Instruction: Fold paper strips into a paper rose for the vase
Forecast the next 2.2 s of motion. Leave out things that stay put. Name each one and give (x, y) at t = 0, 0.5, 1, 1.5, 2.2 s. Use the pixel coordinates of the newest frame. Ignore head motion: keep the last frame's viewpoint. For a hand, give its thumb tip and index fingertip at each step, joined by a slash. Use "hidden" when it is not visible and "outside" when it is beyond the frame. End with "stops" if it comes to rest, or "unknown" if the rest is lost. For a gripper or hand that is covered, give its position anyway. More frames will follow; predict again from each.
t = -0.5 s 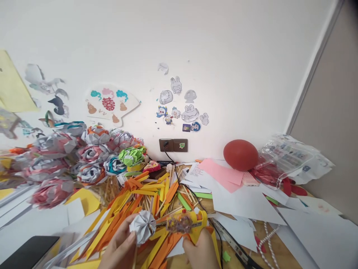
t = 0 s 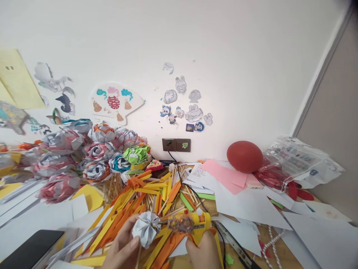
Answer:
right hand: (190, 239)/(190, 239) (191, 240)/(190, 239) (194, 239)/(192, 235) (196, 239)/(193, 237) (198, 238)/(192, 231)

